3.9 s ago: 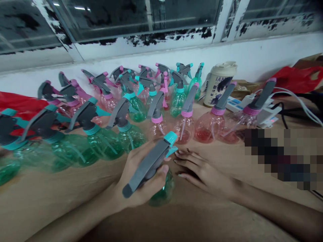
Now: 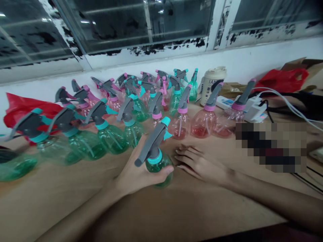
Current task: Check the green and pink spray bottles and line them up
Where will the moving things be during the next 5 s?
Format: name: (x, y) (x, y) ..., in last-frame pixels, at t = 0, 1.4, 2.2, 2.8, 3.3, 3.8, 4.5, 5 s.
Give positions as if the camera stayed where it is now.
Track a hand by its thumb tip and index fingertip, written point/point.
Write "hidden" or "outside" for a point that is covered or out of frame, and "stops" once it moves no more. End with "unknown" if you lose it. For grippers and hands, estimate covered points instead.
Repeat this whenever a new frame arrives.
green spray bottle: hidden (62, 189) (19, 165) (27, 160) (35, 156) (39, 154) (34, 154) (34, 154)
green spray bottle: (49, 143) (49, 143) (49, 143) (49, 143) (49, 143) (49, 143) (49, 152) (45, 206)
right hand: (182, 168)/(175, 159) (143, 191)/(145, 181) (80, 204)/(86, 188) (83, 202)/(86, 185) (70, 225)/(77, 198) (75, 224)/(81, 200) outside (86, 217)/(96, 194)

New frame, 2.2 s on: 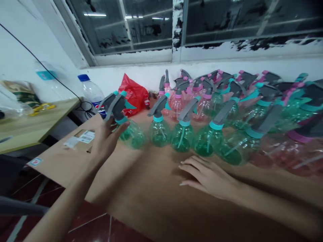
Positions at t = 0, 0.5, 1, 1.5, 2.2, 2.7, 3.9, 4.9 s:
green spray bottle: (126, 125) (131, 124) (136, 122) (137, 121) (134, 121) stops
green spray bottle: (159, 124) (159, 124) (159, 124) (159, 124) (159, 125) (188, 179) outside outside
right hand: (183, 184)/(180, 169) (180, 182)/(177, 165) (178, 199)/(175, 175) (185, 202)/(181, 179) outside/(194, 221) (229, 214)/(223, 190) outside/(313, 184) outside/(304, 184)

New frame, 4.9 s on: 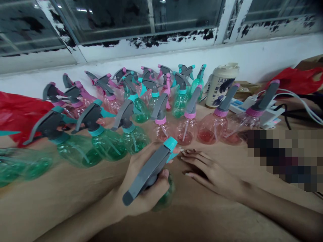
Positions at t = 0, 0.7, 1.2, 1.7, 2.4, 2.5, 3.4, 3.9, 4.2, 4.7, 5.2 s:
left hand: (165, 170)/(179, 159) (165, 169)/(176, 158) (167, 168)/(175, 163) (167, 172)/(175, 156) (166, 173)/(176, 161) (165, 172)/(175, 161) (166, 169)/(173, 157) (163, 175)/(174, 160) (163, 172)/(169, 165) unknown
right hand: (190, 175)/(182, 161) (191, 176)/(182, 164) (191, 176)/(182, 164) (192, 176)/(183, 166) stops

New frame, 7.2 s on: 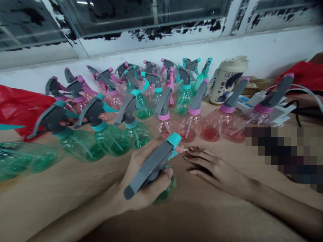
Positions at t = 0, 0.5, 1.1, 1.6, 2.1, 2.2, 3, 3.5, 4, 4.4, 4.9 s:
green spray bottle: hidden (158, 172) (159, 172) (159, 174) (157, 175) (158, 174) (60, 208) (7, 172) (42, 152) (44, 149) (42, 147)
green spray bottle: (74, 138) (74, 138) (74, 138) (74, 138) (74, 138) (74, 138) (74, 138) (74, 138) (74, 138) (74, 138) (76, 146)
right hand: (194, 173)/(185, 163) (194, 173)/(185, 162) (195, 173)/(185, 164) (194, 174)/(185, 163) (194, 174)/(185, 163) (194, 174)/(185, 164) (167, 183)/(160, 168) (129, 205)/(127, 190) (75, 209)/(75, 196) (79, 177)/(82, 163) (63, 166)/(73, 137)

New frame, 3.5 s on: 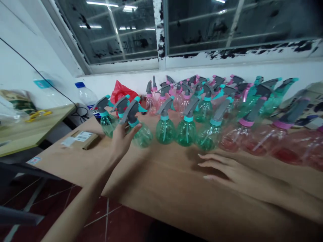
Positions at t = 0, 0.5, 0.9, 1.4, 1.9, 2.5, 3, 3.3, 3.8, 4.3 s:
green spray bottle: (137, 126) (144, 122) (145, 121) stops
green spray bottle: (165, 123) (165, 123) (165, 123) (164, 123) (165, 124) (163, 137) (188, 169) (223, 173) (251, 168) (246, 155)
left hand: (140, 124)/(138, 121) (147, 119)/(145, 119) (147, 118)/(145, 112) (140, 134)/(138, 125) (151, 151)/(154, 148) (155, 145)/(150, 132) (196, 161)/(200, 145) (237, 168)/(245, 148) (268, 166)/(283, 154) (261, 152)/(275, 145)
right hand: (207, 177)/(199, 167) (168, 164)/(163, 157) (172, 144)/(171, 136) (163, 133)/(168, 116) (160, 132)/(169, 119) (160, 149)/(168, 133) (183, 198)/(192, 166) (230, 210)/(224, 171) (252, 185)/(240, 165) (247, 174)/(235, 162)

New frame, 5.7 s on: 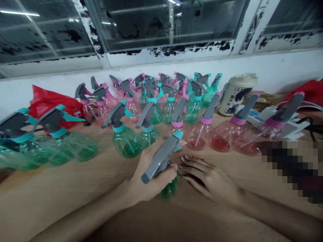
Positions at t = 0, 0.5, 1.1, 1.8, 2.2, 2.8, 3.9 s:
left hand: (173, 164)/(184, 151) (173, 164)/(181, 149) (175, 163)/(180, 155) (174, 163)/(180, 155) (175, 163)/(181, 157) (177, 163)/(179, 157) (177, 160)/(181, 140)

